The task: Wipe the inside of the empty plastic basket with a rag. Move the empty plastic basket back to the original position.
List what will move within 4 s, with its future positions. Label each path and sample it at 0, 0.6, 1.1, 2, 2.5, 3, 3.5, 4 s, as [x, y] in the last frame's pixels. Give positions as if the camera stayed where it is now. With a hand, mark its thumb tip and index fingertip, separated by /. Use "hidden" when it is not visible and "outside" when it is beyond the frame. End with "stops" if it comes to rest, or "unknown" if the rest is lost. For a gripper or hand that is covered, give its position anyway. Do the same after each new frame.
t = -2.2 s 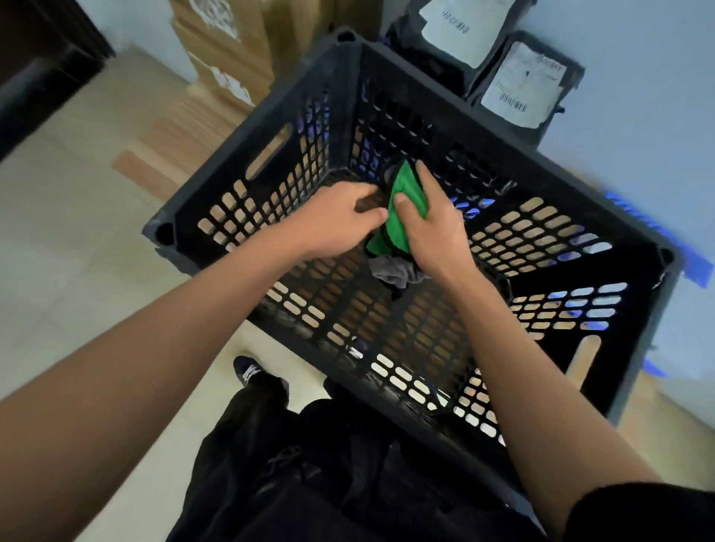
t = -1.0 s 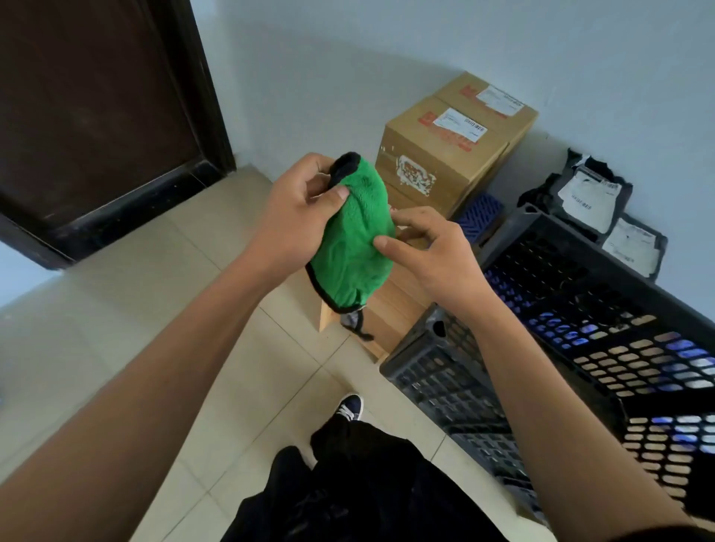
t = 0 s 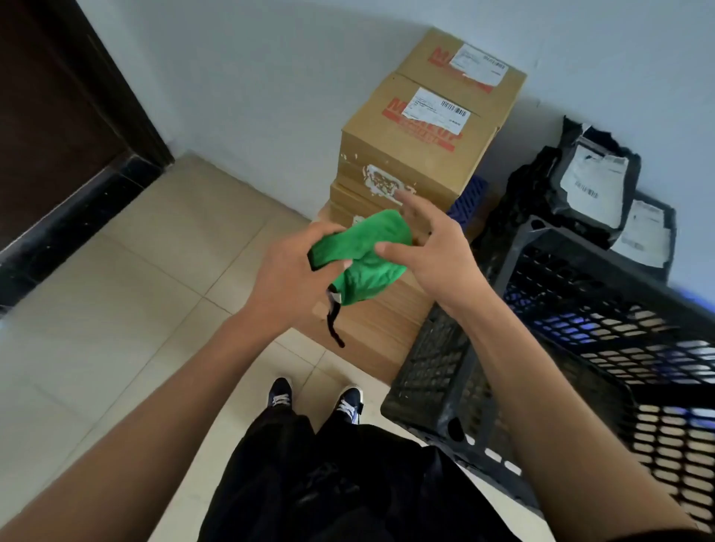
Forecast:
green and gray rag: [362, 257] [337, 307] [344, 298] [353, 297] [353, 297] [353, 297] [353, 297] hidden
black plastic basket: [581, 391] [581, 391] [581, 391] [581, 391] [581, 391] [555, 403] [554, 488] outside
left hand: [345, 262]/[348, 230] [323, 282]/[327, 269] [343, 280]/[349, 274] [568, 291]/[582, 289] [639, 306]/[675, 301] [639, 290]/[674, 315] [665, 392]/[703, 420] outside
right hand: [376, 245]/[396, 191] [362, 291]/[369, 289] [369, 299]/[368, 285] [593, 442]/[610, 422] [628, 533]/[656, 515] outside outside outside

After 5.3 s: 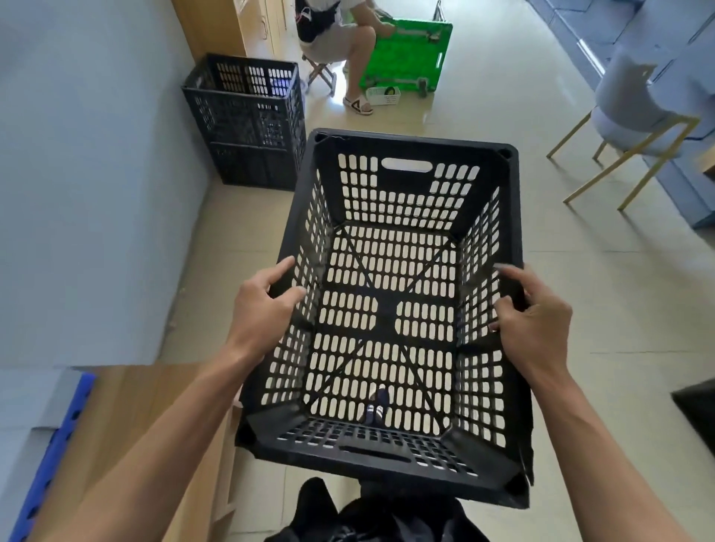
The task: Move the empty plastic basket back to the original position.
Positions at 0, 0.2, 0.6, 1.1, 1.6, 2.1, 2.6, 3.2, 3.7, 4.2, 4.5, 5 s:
black plastic basket: [389, 313] [388, 241] [344, 158] [307, 79] [309, 30] outside outside outside outside outside outside outside
left hand: [305, 286]/[292, 256] [315, 204]/[302, 194] [278, 133]/[267, 131] [252, 52]/[246, 63] [264, 7]/[255, 24] outside/[219, 4] outside outside/[196, 2] outside/[202, 11] outside/[206, 14] outside/[207, 14] [238, 5]/[222, 10]
right hand: [503, 300]/[494, 263] [481, 228]/[487, 180] [418, 133]/[421, 97] [373, 61]/[373, 33] [361, 18]/outside outside outside outside outside outside outside outside

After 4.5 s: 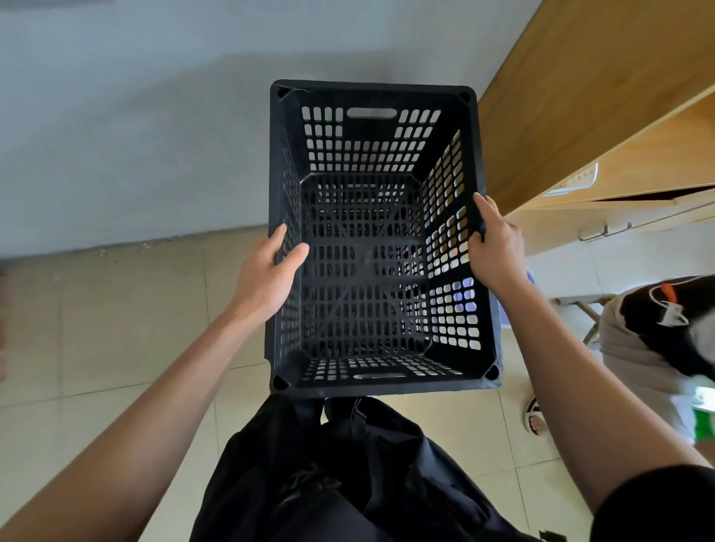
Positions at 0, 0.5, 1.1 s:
black plastic basket: [374, 246] [377, 257] [370, 290]
left hand: [303, 244]/[284, 221] [312, 292]/[295, 255] [301, 367]/[291, 327]
right hand: [483, 238]/[477, 195] [461, 279]/[458, 241] [457, 361]/[456, 328]

